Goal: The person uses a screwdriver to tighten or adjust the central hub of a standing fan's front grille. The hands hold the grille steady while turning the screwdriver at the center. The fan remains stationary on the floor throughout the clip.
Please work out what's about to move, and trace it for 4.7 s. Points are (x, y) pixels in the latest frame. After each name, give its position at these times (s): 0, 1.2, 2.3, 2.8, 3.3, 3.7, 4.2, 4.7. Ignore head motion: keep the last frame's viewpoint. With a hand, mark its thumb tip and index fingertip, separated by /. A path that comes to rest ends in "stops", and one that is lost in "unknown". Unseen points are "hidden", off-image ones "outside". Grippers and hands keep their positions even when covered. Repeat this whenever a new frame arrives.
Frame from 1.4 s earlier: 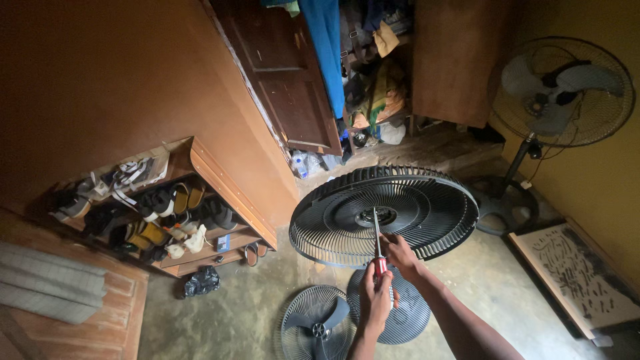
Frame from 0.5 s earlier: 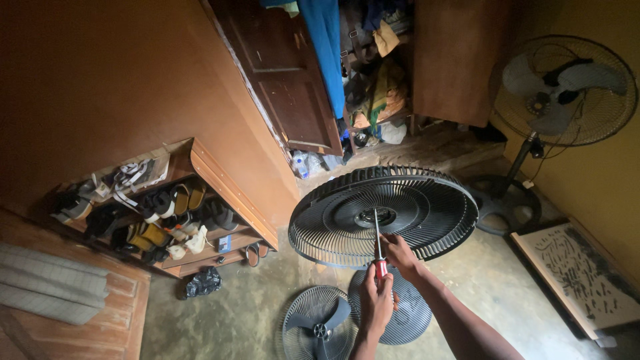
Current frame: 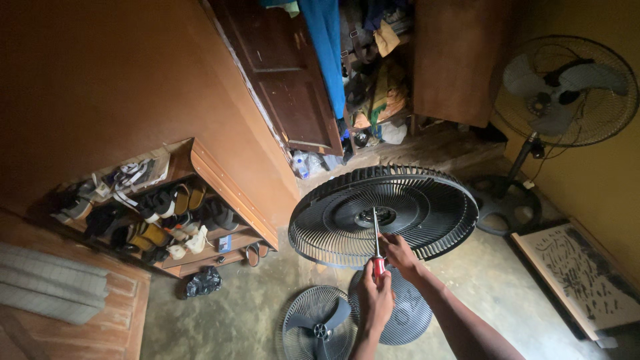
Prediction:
left hand: (388, 273)/(376, 260) (381, 262)/(383, 264) (397, 281)/(377, 282) (371, 278)/(391, 280) (376, 279)/(394, 277) (395, 280)/(395, 281) (397, 280)/(394, 280) (382, 278)/(397, 279)
right hand: (379, 236)/(377, 248) (378, 237)/(378, 249) (383, 245)/(374, 254) (386, 252)/(375, 253) stops

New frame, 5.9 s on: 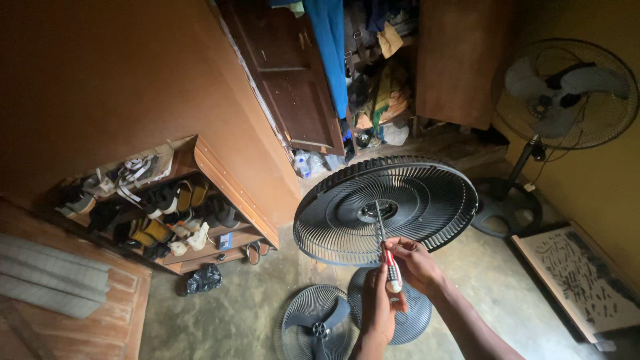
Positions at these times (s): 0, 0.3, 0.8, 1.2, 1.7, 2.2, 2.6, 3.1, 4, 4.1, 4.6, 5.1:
left hand: (382, 265)/(392, 273) (385, 268)/(395, 266) (393, 267)/(399, 268) (376, 261)/(402, 262) (399, 271)/(399, 279) (384, 270)/(392, 276) (374, 270)/(388, 263) (370, 268)/(391, 266) (393, 269)/(398, 274) (390, 267)/(394, 275) (397, 268)/(397, 269) (367, 272)/(385, 270)
right hand: (391, 242)/(386, 244) (389, 240)/(384, 242) (383, 246)/(380, 247) (388, 244)/(375, 236) (387, 245)/(382, 249) (390, 244)/(384, 247) (391, 244)/(382, 245) (386, 246)/(375, 250) (384, 241)/(384, 243) (382, 237)/(381, 241) (387, 239)/(382, 247) (396, 215)/(384, 212)

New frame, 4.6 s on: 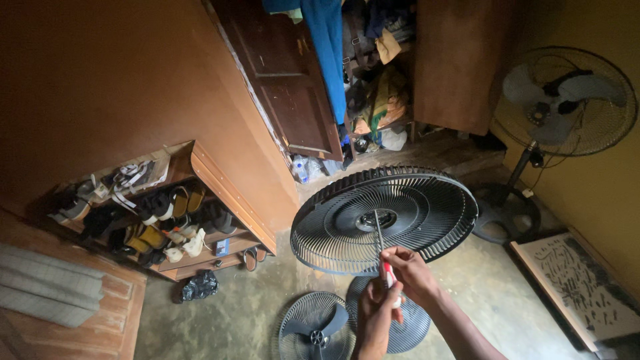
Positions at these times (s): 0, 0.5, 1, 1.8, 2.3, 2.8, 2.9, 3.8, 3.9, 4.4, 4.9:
red-handled screwdriver: (385, 261) (376, 265) (376, 265) (372, 266) (373, 264) (371, 272) (369, 276) (349, 296) (346, 288) (356, 272) (356, 271)
left hand: (398, 281)/(397, 282) (367, 284)/(385, 282) (367, 282)/(385, 285) (379, 282)/(378, 281) (371, 274)/(376, 279) (359, 283)/(377, 290) (358, 287)/(375, 294) (341, 323)/(344, 318) (347, 306)/(344, 312) (359, 285)/(360, 289) (359, 285)/(363, 281)
right hand: (387, 251)/(382, 259) (396, 226)/(383, 222) (385, 213)/(373, 215) (384, 214)/(376, 215) (386, 213)/(373, 215) (386, 213)/(375, 220) (387, 217)/(377, 222) (439, 291)/(433, 295) (436, 297)/(425, 305) (389, 242)/(379, 253) (383, 240)/(376, 252)

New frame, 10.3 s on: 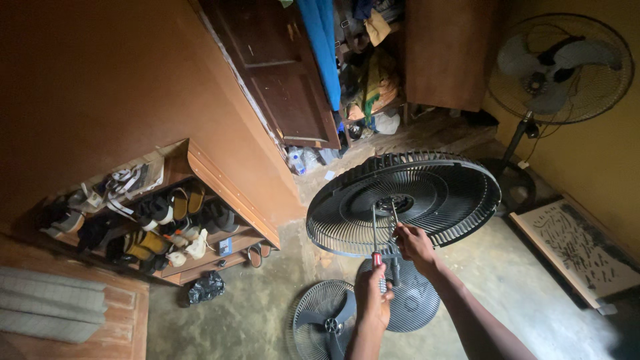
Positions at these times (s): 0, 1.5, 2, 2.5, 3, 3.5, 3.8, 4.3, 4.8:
left hand: (381, 264)/(381, 263) (375, 262)/(374, 266) (371, 265)/(383, 267) (376, 269)/(386, 270) (370, 268)/(381, 272) (368, 267)/(380, 271) (378, 268)/(379, 269) (371, 266)/(378, 273) (365, 270)/(374, 267)
right hand: (400, 222)/(394, 236) (400, 223)/(393, 236) (399, 224)/(392, 236) (402, 225)/(394, 236) (392, 220)/(383, 219) (391, 219)/(382, 217) stops

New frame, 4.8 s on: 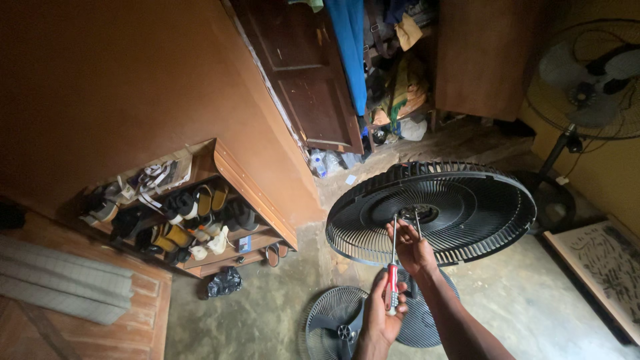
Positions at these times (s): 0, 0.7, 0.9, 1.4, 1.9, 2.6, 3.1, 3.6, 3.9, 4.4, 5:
left hand: (382, 278)/(392, 277) (398, 281)/(400, 278) (391, 278)/(398, 278) (395, 278)/(404, 282) (399, 278)/(399, 278) (387, 284)/(393, 284) (391, 280)/(394, 278) (396, 282)/(394, 280) (394, 280)/(396, 281) (399, 278)/(401, 277) (399, 279)/(401, 280)

